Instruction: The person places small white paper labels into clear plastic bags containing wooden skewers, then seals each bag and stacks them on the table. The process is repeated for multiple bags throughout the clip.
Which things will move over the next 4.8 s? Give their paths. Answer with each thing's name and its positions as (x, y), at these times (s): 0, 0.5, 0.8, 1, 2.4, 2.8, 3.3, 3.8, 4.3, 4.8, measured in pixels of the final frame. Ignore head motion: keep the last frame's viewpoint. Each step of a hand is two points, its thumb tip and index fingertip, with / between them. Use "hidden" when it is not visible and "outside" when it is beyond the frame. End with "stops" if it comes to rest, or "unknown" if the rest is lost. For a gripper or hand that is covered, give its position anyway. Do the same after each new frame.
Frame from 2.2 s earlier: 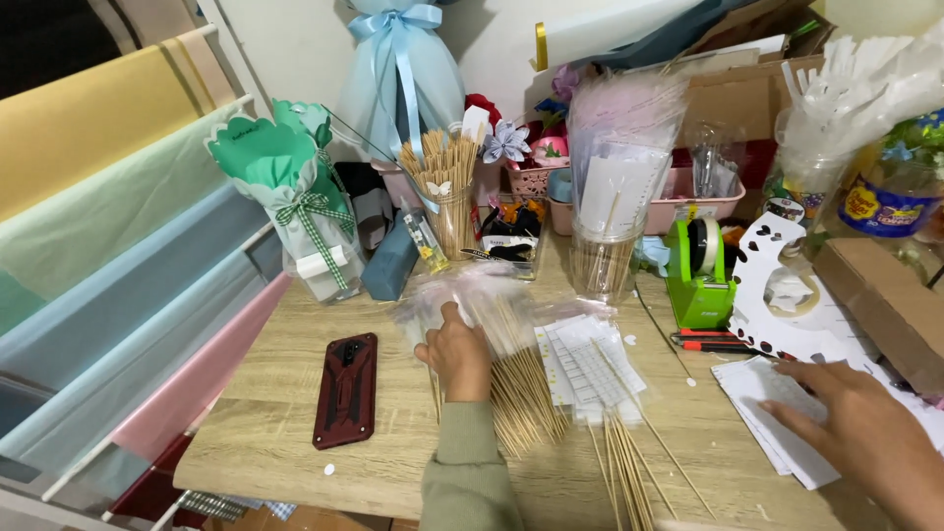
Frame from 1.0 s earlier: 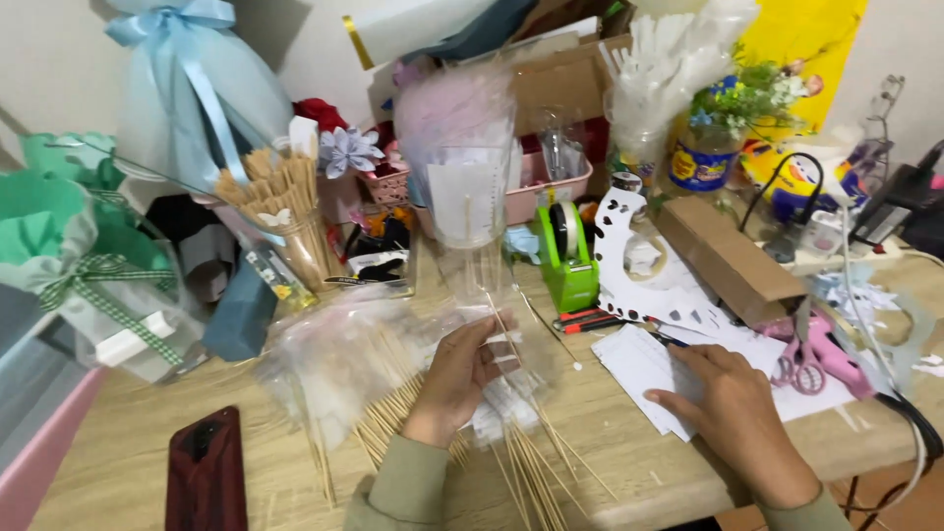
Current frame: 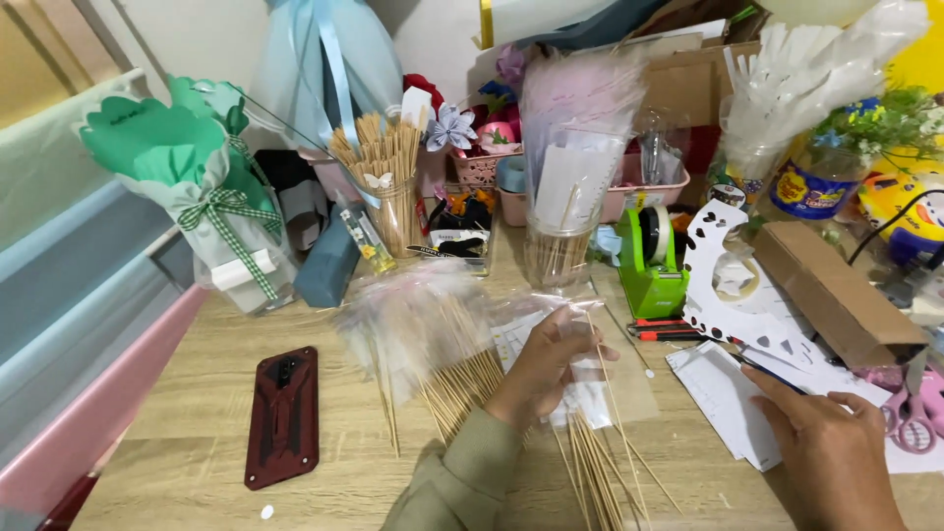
clear plastic bag with wooden skewer: (608, 361) (582, 353) (571, 347) (562, 344) (582, 376) (584, 380) (587, 381) (591, 366) (587, 368) (588, 378)
white paper label: (733, 395) (750, 369) (693, 279) (645, 247) (618, 277) (623, 283) (604, 308) (598, 322) (590, 355) (588, 381)
left hand: (597, 329)/(596, 303) (573, 307)/(587, 299) (553, 295)/(578, 290) (567, 307)/(577, 290) (596, 328)/(597, 309) (600, 327)/(601, 306) (604, 330)/(605, 315) (599, 327)/(605, 310) (595, 325)/(599, 314) (597, 325)/(599, 301)
right hand: (764, 402)/(753, 370) (772, 356)/(769, 347) (730, 272)/(715, 269) (666, 237)/(658, 224) (636, 274)/(633, 261) (637, 277)/(636, 262) (619, 307)/(615, 278) (621, 285)/(611, 270) (607, 305)/(602, 301) (606, 311)/(595, 321)

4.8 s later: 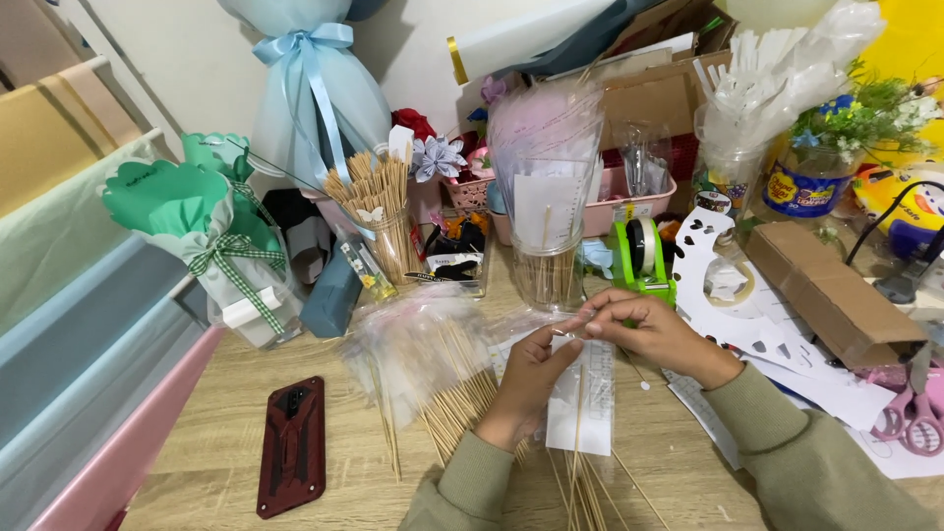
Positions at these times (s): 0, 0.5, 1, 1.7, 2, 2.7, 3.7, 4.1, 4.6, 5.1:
clear plastic bag with wooden skewer: (581, 395) (566, 376) (540, 437) stops
white paper label: (581, 398) (566, 376) (540, 437) stops
clear plastic bag with wooden skewer: hidden hidden hidden hidden (388, 360) (403, 352) (494, 392) (509, 399) (523, 396) (536, 390)
white paper label with printed grid: (705, 413) (705, 413) (705, 413) (705, 413) (705, 413) (705, 413) (737, 415) (744, 425) (758, 421) (778, 351)
left hand: (582, 342)/(585, 318) (553, 323)/(551, 302) (520, 333)/(489, 292) (403, 400)/(390, 419) (395, 398)/(386, 423) (415, 351)/(417, 364) (491, 376)/(478, 353) (506, 354)/(523, 345) (516, 353)/(525, 349) (533, 359)/(542, 343)
right hand: (589, 328)/(581, 338) (599, 321)/(584, 299) (605, 312)/(594, 297) (714, 424)/(736, 385) (711, 418)/(734, 378) (728, 475)/(725, 396) (777, 396)/(768, 384) (768, 407)/(766, 383) (769, 401)/(761, 392) (774, 356)/(779, 367)

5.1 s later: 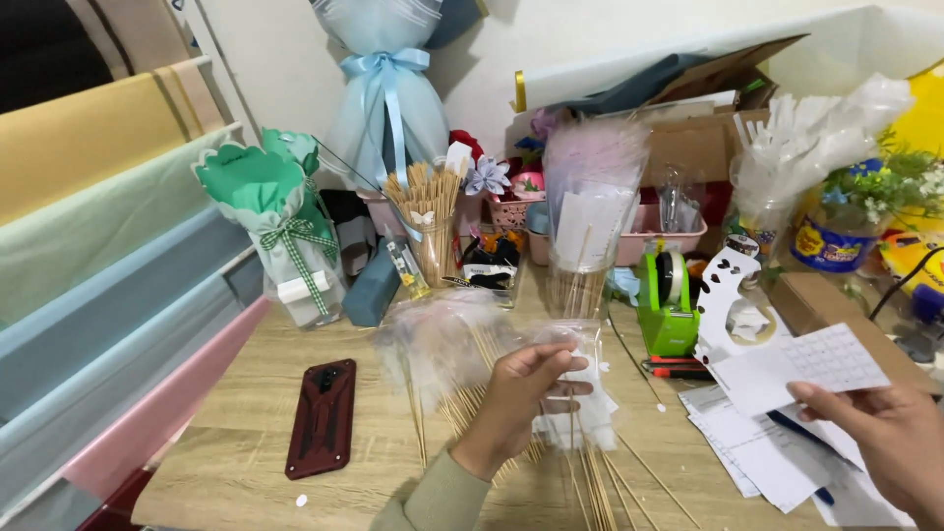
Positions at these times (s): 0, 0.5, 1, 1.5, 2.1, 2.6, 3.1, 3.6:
clear plastic bag with wooden skewer: (568, 383) (591, 412) (594, 413) (597, 416) (613, 416) (612, 417) (616, 428) (598, 380)
white paper label with printed grid: (798, 369) (644, 329) (644, 336) (645, 352) (625, 339) (615, 396) (616, 430) (598, 380)
left hand: (568, 356)/(575, 345) (604, 383)/(604, 369) (606, 385)/(606, 375) (612, 387)/(615, 384) (614, 377)/(619, 374) (614, 372)/(621, 367) (618, 376)/(621, 374) (579, 323)/(583, 325)
right hand: (793, 386)/(797, 399) (657, 331)/(648, 317) (652, 338)/(643, 331) (653, 350)/(651, 354) (647, 317)/(636, 278) (631, 349)/(622, 345) (630, 368)/(621, 375) (719, 374)/(703, 359)

